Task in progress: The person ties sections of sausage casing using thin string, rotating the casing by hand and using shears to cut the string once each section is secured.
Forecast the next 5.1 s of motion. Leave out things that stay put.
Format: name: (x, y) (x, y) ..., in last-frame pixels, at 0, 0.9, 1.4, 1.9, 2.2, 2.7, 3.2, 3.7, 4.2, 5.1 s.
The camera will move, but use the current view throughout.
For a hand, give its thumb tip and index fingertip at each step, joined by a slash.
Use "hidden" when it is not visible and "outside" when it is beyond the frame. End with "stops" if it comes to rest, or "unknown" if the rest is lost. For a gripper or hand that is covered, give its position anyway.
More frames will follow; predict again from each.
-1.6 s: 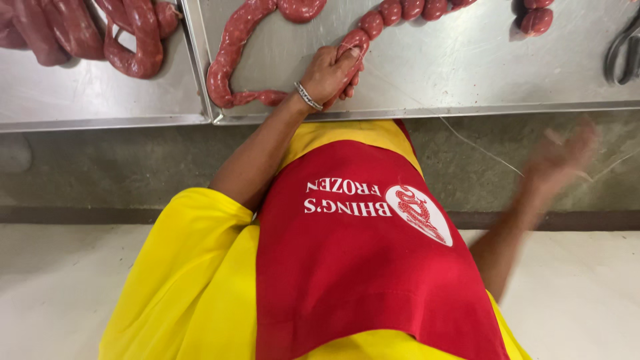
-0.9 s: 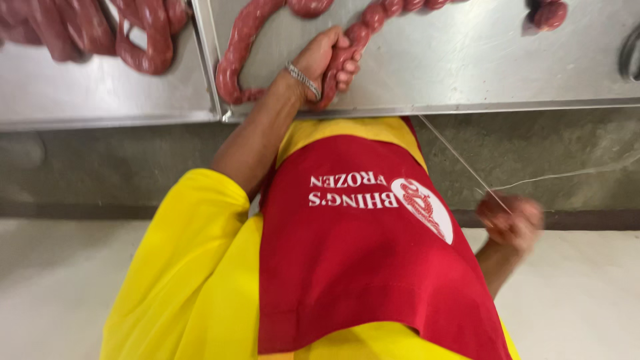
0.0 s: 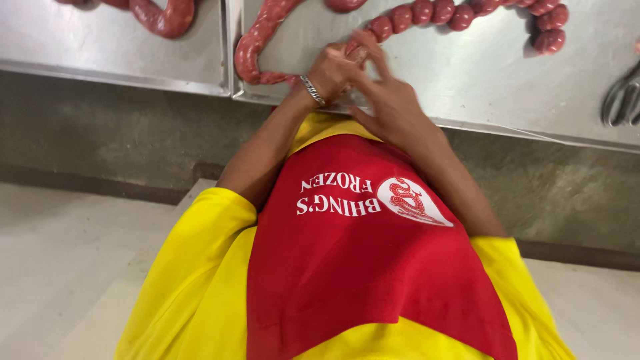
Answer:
chain of round tied sausage links: (450, 14) (457, 10) (431, 12) (460, 12) (451, 11) (452, 11) (448, 9) (459, 2) (437, 0) outside
long smooth red stuffed sausage casing: (251, 45) (267, 33) (267, 35) (269, 32) (263, 36) (262, 42) (260, 33) (258, 32) (248, 44) (256, 23)
thin white string: (490, 126) (490, 192) (591, 113) (521, 162) (517, 159) (582, 150) (457, 167) (427, 127) (391, 80) (488, 182)
left hand: (369, 49)/(361, 71) (342, 51)/(344, 62) (353, 66)/(357, 81) (352, 58)/(355, 66) (349, 60)/(349, 70) (345, 62)/(346, 70) (347, 50)/(348, 63) (368, 79)/(366, 94) (369, 55)/(377, 76) (344, 34)/(350, 42)
right hand: (378, 97)/(373, 77) (489, 196)/(485, 203) (432, 28)/(435, 16) (553, 178)/(549, 172) (532, 141)/(554, 127) (559, 152)/(552, 148) (475, 169)/(473, 177) (542, 40)/(567, 11) (394, 104)/(385, 72) (498, 193)/(496, 205)

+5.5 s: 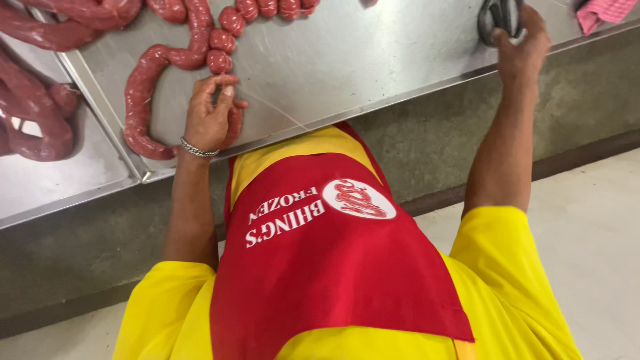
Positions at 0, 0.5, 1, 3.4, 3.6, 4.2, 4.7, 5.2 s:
metal shears with dark handles: (499, 16) (469, 57) (219, 129) (401, 41) stops
chain of round tied sausage links: (265, 8) (295, 10) (238, 55) outside outside stops
long smooth red stuffed sausage casing: (141, 85) (143, 105) (129, 115) (142, 30) (155, 30) (145, 62) (159, 70) (149, 84)
thin white string: (280, 112) hidden hidden hidden hidden (391, 99) (327, 106) (294, 81)
left hand: (233, 92)/(239, 84) (217, 87)/(225, 86) (207, 94)/(220, 95) (262, 83)/(272, 80) (281, 88)/(291, 86) (258, 77)/(265, 82) (295, 75)/(304, 80) (293, 87)/(298, 79)
right hand: (504, 43)/(525, 17) (478, 65)/(485, 54) (300, 146)/(294, 130) outside (344, 97)/(340, 33) (434, 70)/(429, 75) (332, 109)/(337, 112) (295, 55)/(297, 57)

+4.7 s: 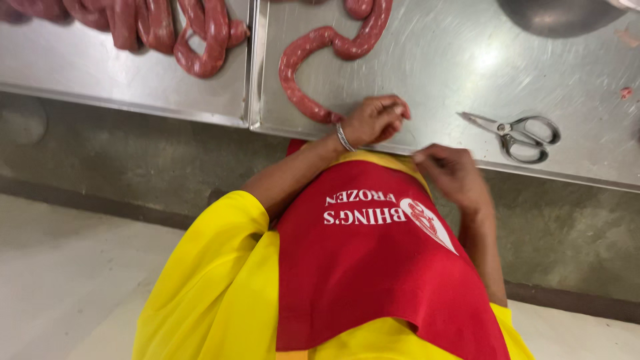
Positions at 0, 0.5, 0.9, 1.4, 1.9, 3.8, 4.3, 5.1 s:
long smooth red stuffed sausage casing: (291, 57) (279, 64) (303, 62) (293, 58) (285, 47) (399, 92) (360, 88) (341, 106)
thin white string: (412, 151) (395, 117) (500, 190) (395, 136) (407, 135) hidden hidden hidden
right hand: (420, 157)/(421, 160) (412, 97)/(411, 100) (501, 161)/(504, 163) (393, 143)/(396, 126) (426, 162)/(430, 159) (438, 115)/(447, 81) (447, 104)/(443, 95) (347, 132)/(355, 93)

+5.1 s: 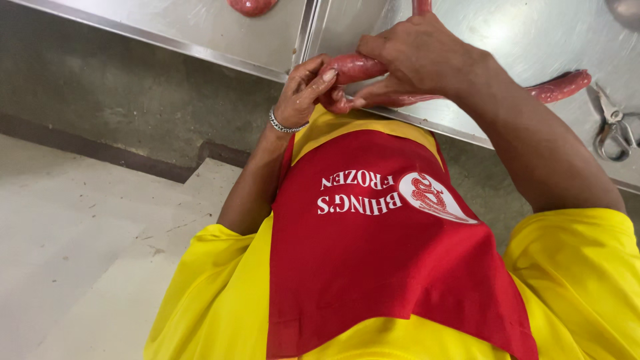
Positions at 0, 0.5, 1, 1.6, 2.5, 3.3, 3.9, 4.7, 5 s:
long smooth red stuffed sausage casing: (355, 72) (364, 97) (409, 96) (428, 93) (393, 89) (377, 64) (370, 63) (351, 43) (339, 30)
thin white string: hidden hidden hidden hidden hidden hidden hidden (540, 106) (546, 71)
left hand: (332, 73)/(341, 75) (366, 60)/(380, 65) (326, 14)/(340, 46) (325, 10)/(336, 45) (335, 12)/(341, 43) outside (420, 107)/(397, 103) (416, 90)/(418, 55) (410, 87)/(402, 71)
right hand: (359, 106)/(375, 57) (362, 66)/(380, 62) (347, 106)/(360, 77) (368, 78)/(376, 62) (420, 85)/(435, 97) (444, 90)/(459, 92) (449, 101)/(469, 89) (589, 110)/(616, 78) (552, 103)/(570, 81)

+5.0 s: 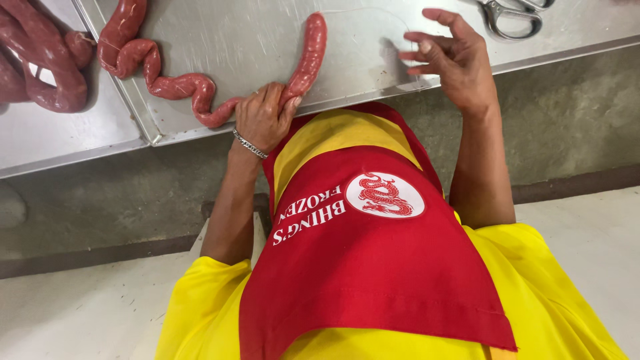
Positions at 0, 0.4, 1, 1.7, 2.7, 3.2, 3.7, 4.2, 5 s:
metal shears with dark handles: (510, 13) (468, 18) (482, 16) stops
long smooth red stuffed sausage casing: (203, 93) (183, 106) (177, 103) (175, 124) (173, 130) (191, 116) (176, 113) (171, 117) (177, 111)
thin white string: (400, 22) (373, 40) (349, 63) hidden (438, 160) (436, 146) (432, 126) (439, 132) (441, 126)
left hand: (297, 99)/(282, 90) (304, 95)/(267, 68) (288, 73)/(302, 91) (314, 81)/(317, 95) (279, 58)/(307, 87) (305, 77)/(305, 93) (290, 62)/(299, 81) (255, 58)/(293, 78) (287, 75)/(294, 95)
right hand: (426, 45)/(428, 17) (466, 36)/(475, 2) (391, 79)/(382, 84) (330, 61)/(313, 44) (445, 162)/(443, 171) (306, 70)/(291, 47) (474, 137)/(468, 139) (460, 142)/(462, 148) (487, 131)/(473, 134)

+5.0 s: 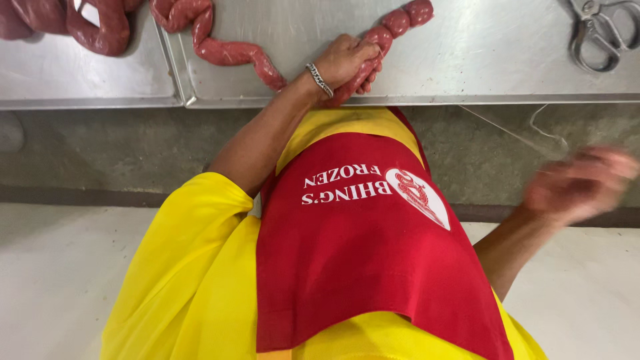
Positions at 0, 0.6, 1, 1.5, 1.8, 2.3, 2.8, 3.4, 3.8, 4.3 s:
long smooth red stuffed sausage casing: (253, 54) (262, 65) (264, 61) (256, 59) (251, 66) (263, 56) (260, 51) (267, 64) (271, 63) (257, 60)
thin white string: (520, 138) (464, 91) (485, 117) (459, 169) (478, 136) (482, 105) (480, 170) (547, 91) (480, 119) (499, 152)
left hand: (377, 48)/(375, 70) (370, 79)/(383, 49) (368, 47)/(362, 73) (361, 39)/(366, 66) (341, 21)/(371, 48) (360, 53)/(355, 64) (352, 39)/(357, 53) (356, 65)/(356, 64) (359, 44)/(350, 74) (340, 42)/(340, 53)
right hand: (564, 153)/(550, 153) (551, 105)/(541, 96) (398, 112)/(404, 69) (477, 192)/(471, 187) (497, 143)/(494, 148) (380, 105)/(369, 64) (461, 190)/(453, 186) (438, 20)/(459, 0) (476, 135)/(471, 126) (466, 161)/(466, 164)

